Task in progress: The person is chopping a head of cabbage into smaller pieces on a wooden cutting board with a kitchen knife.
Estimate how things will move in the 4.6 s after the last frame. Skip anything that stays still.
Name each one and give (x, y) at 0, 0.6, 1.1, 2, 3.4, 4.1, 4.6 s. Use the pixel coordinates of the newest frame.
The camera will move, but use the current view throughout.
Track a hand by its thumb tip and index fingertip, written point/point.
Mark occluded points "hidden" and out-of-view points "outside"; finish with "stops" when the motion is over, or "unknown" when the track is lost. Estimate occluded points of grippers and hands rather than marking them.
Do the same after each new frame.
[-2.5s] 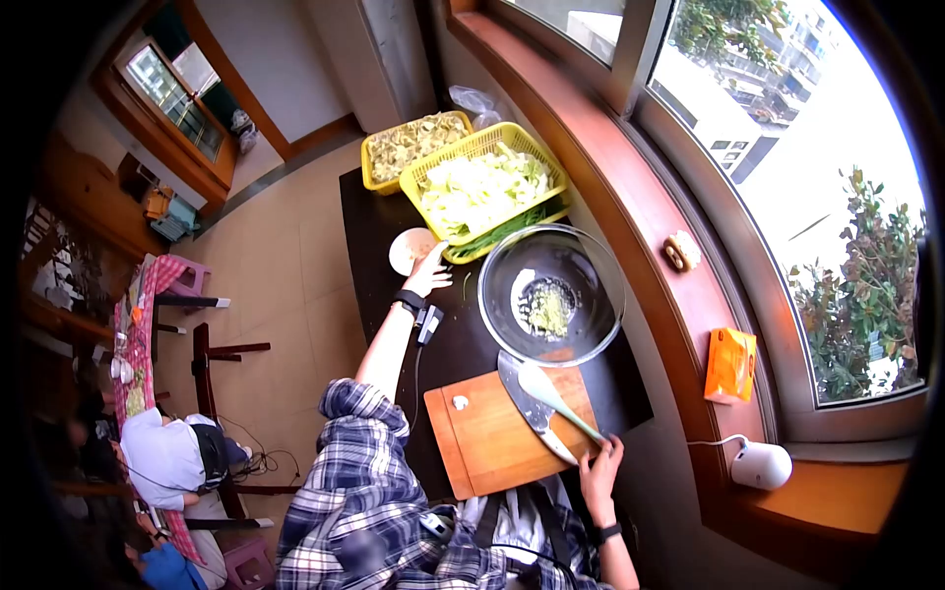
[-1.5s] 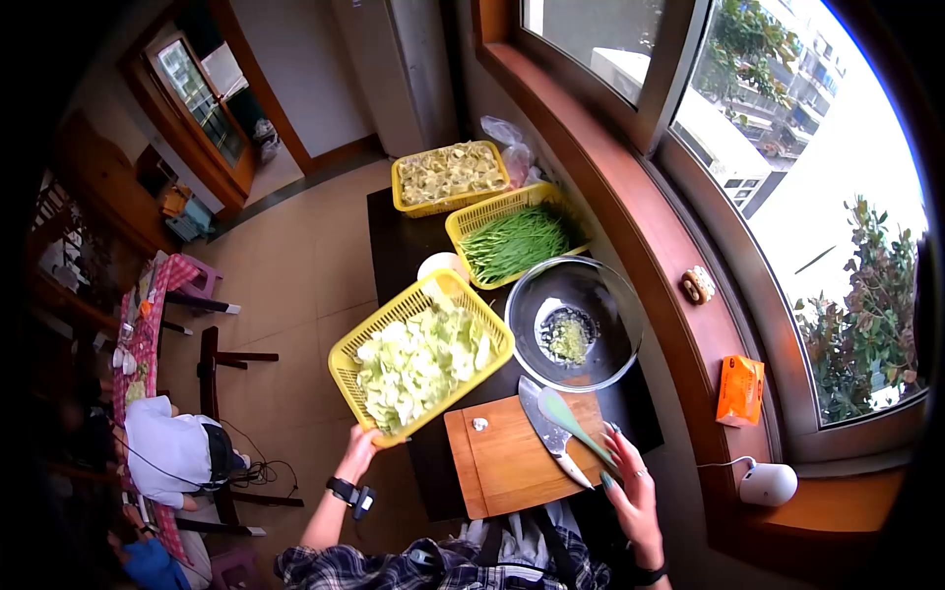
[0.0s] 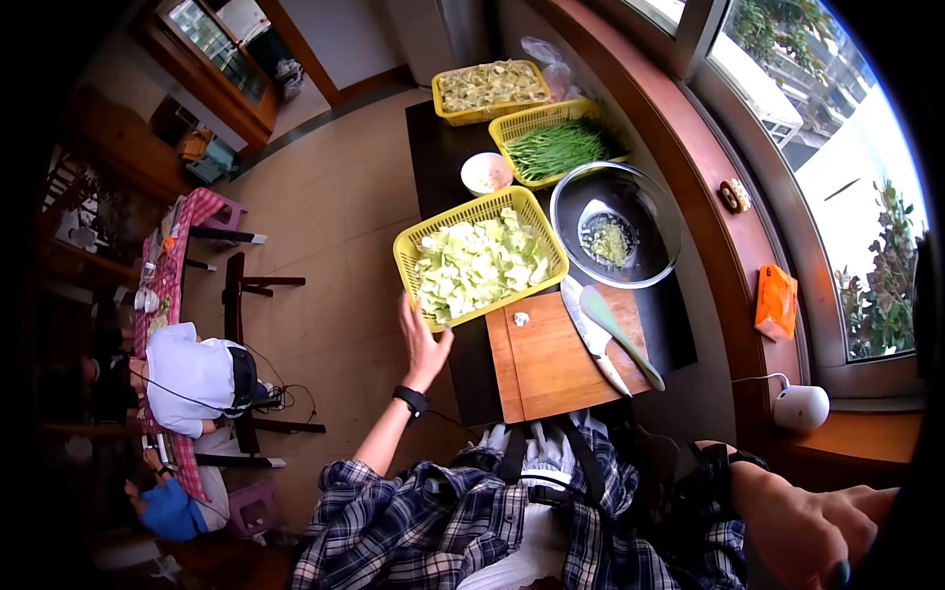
pale green spatula: (616, 332) (616, 332) (616, 332) (614, 329) (619, 353) (565, 348) (515, 358)
handful of cabbage leaves: hidden hidden (510, 271) (567, 358) (580, 364) stops
left hand: (445, 324)/(419, 293) (524, 283)/(517, 257) (514, 281)/(516, 261) (575, 353)/(569, 335) (575, 358)/(573, 337) (552, 371)/(550, 358) (503, 384)/(502, 387)

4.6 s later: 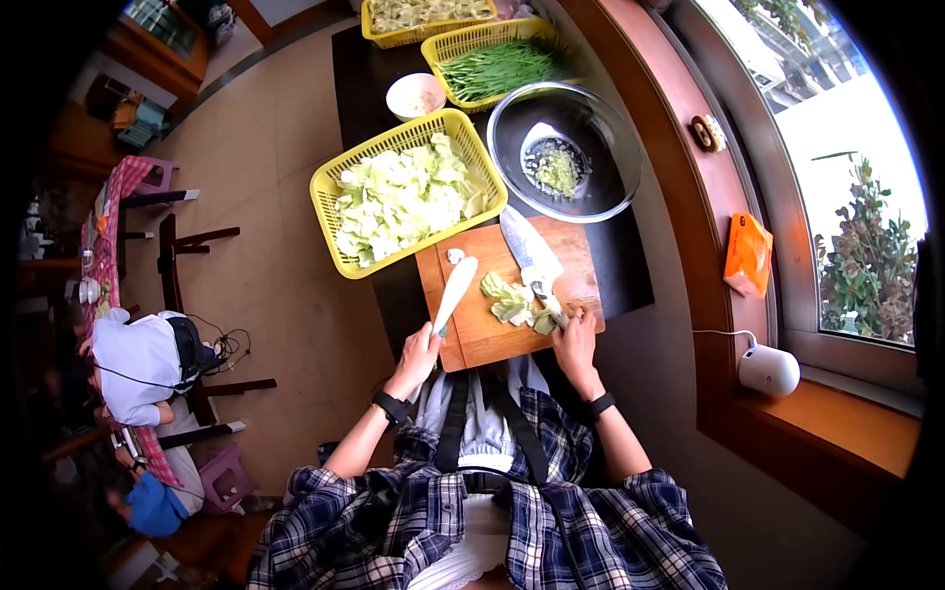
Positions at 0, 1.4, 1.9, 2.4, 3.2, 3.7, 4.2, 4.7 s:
kitchen knife: (536, 265) (566, 277) (565, 283) (565, 283) (576, 266) (585, 298) (570, 284) (527, 313)
pale green spatula: (450, 299) (462, 304) (462, 304) (462, 304) (452, 288) (458, 314) (449, 317) (430, 333)
left hand: (438, 331)/(437, 334) (474, 471)/(447, 464) (459, 463)/(450, 462) (406, 413)/(401, 412) (434, 335)/(434, 327) (459, 353)/(457, 351) (450, 373)/(452, 371) (457, 394)/(452, 378)
right hand: (562, 324)/(572, 306) (595, 329)/(599, 305) (604, 420)/(610, 416) (606, 368)/(613, 363) (597, 327)/(603, 318) (601, 359)/(596, 365) (592, 352)/(593, 352) (573, 360)/(578, 356)

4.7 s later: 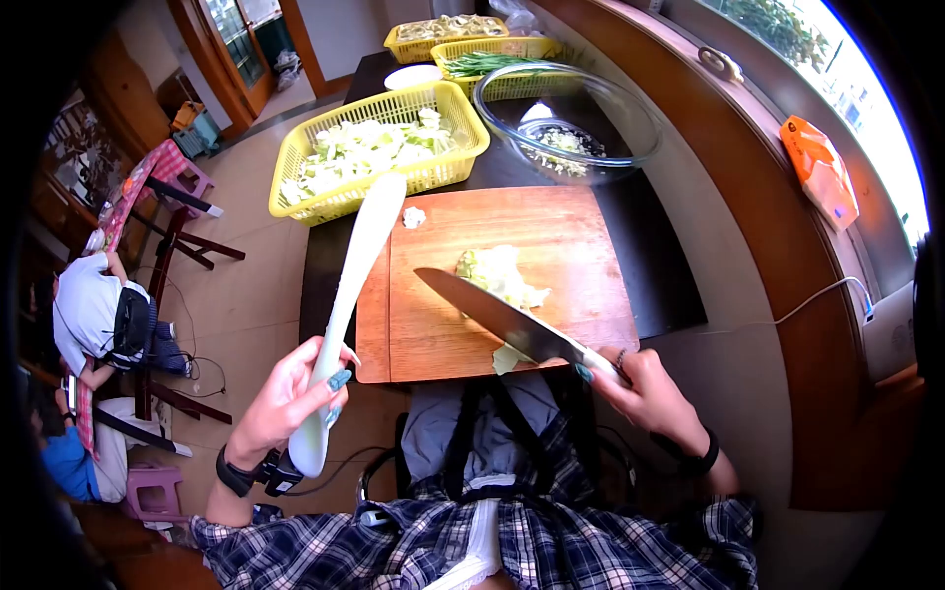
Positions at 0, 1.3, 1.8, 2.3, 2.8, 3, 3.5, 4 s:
kitchen knife: (517, 324) (534, 261) (564, 287) (556, 258) (544, 255) (528, 278) stops
pale green spatula: (347, 295) (369, 310) (445, 329) (435, 360) (437, 363) (435, 366) (432, 371) (427, 369)
left hand: (341, 378)/(348, 357) (348, 426)/(353, 391) (377, 387)/(396, 343) (361, 383)/(397, 346) (353, 388)/(388, 349) (347, 392)/(383, 353) (345, 396)/(378, 362) (343, 398)/(372, 359)
right hand: (590, 370)/(599, 375) (591, 341)/(590, 346) (613, 345)/(607, 341) (602, 302)/(604, 348) (589, 307)/(589, 346) (570, 322)/(577, 355) (566, 328)/(570, 352) (563, 321)/(569, 359)

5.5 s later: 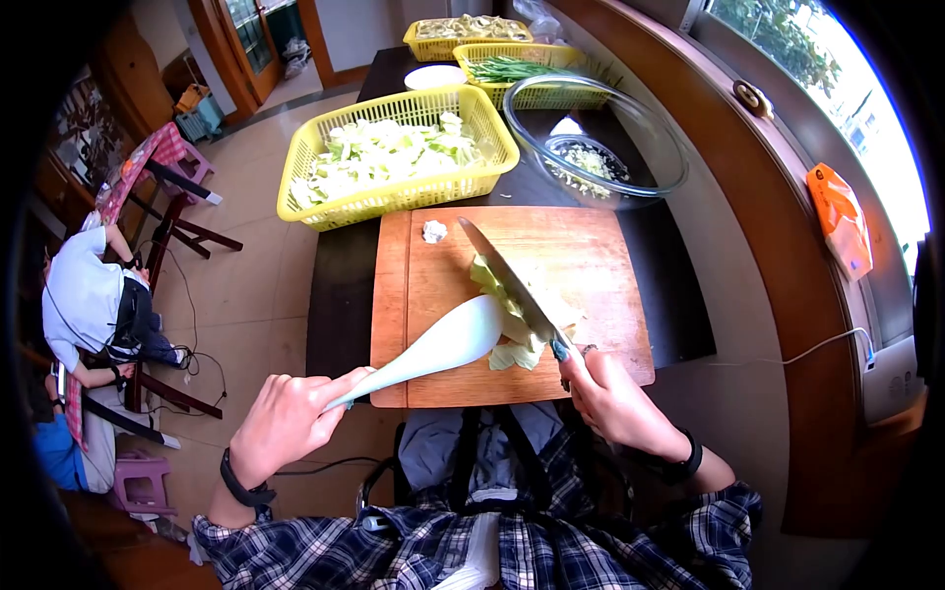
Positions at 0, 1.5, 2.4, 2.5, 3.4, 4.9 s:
kitchen knife: (518, 292) (523, 292) (561, 275) (534, 293) (535, 300) (609, 308)
pale green spatula: (418, 354) (402, 369) (383, 318) (387, 331) (404, 321) (452, 298)
left hand: (338, 403)/(368, 365) (330, 419)/(357, 383) (353, 375)/(365, 343) (358, 379)/(371, 350) (369, 372)/(364, 361) (503, 214)/(513, 195)
right hand: (569, 347)/(573, 382) (575, 346)/(585, 395) (614, 353)/(606, 391) (585, 358)/(587, 387) (587, 349)/(593, 400) (652, 375)/(652, 406)

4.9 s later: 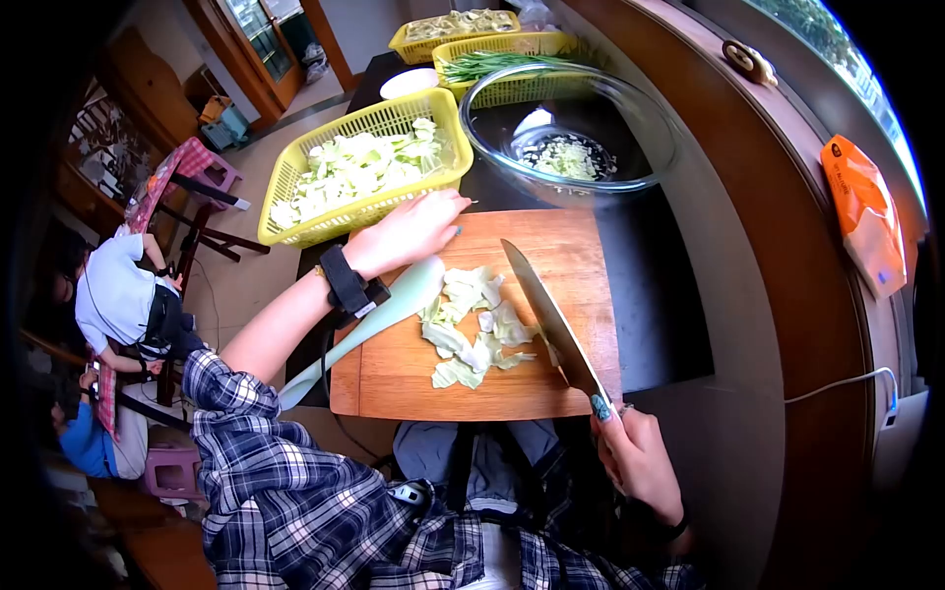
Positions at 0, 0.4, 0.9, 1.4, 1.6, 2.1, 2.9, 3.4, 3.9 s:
kitchen knife: (557, 327) (566, 326) (568, 325) (567, 331) (564, 333) (569, 330) (571, 329) (568, 332) (513, 311)
left hand: (454, 225)/(467, 202) (466, 204)/(470, 196) (473, 206)/(465, 205) (465, 197)/(466, 190) (472, 191)/(468, 187) (457, 200)/(459, 197) (470, 198)/(473, 197) (452, 214)/(464, 204) (438, 341)/(470, 314)
right hand: (602, 407)/(601, 441) (612, 399)/(612, 437) (610, 403)/(611, 440) (603, 410)/(599, 441) (601, 410)/(596, 444) (608, 409)/(603, 442) (608, 407)/(599, 438) (607, 409)/(601, 445) (547, 393)/(564, 418)

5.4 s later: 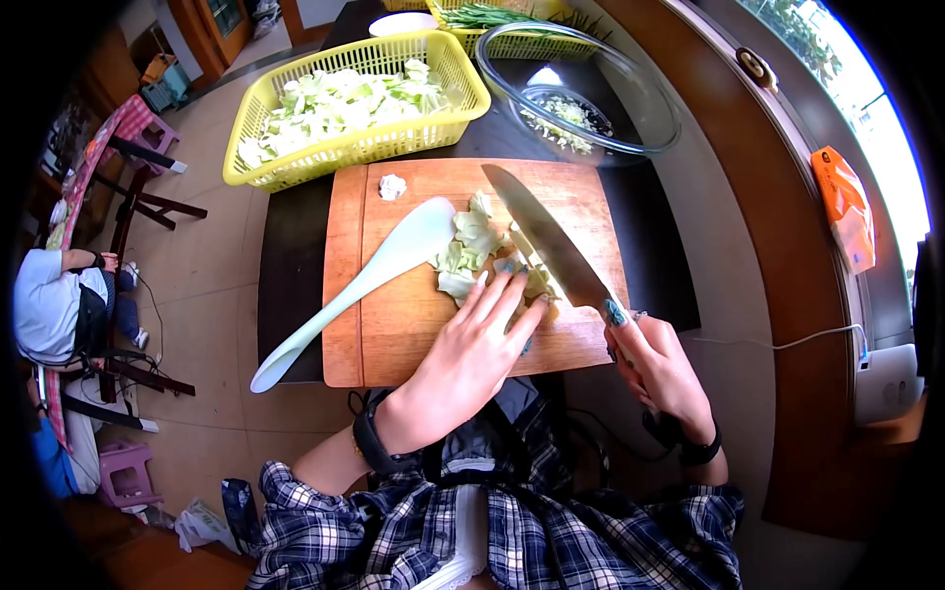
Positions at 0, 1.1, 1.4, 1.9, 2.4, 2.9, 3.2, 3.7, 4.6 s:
kitchen knife: (555, 248) (594, 255) (599, 265) (582, 270) (600, 259) (609, 255) (584, 247) (560, 255) (559, 250)
handful of cabbage leaves: (487, 258) (507, 284) (514, 282) (506, 279) (503, 272) (511, 277) (497, 265) stops
left hand: (513, 337)/(534, 293) (517, 283)/(521, 219) (515, 287)/(536, 246) (480, 348)/(481, 286) (524, 306)/(574, 267) (533, 279)/(545, 248) (522, 305)/(549, 280) (513, 310)/(541, 278) (504, 317)/(531, 286)
right hand: (617, 312)/(618, 355) (664, 313)/(647, 355) (674, 317)/(652, 362) (630, 332)/(623, 373) (645, 327)/(631, 363) (651, 325)/(635, 361) (628, 327)/(615, 365) (601, 314)/(594, 357) (603, 309)/(598, 356)

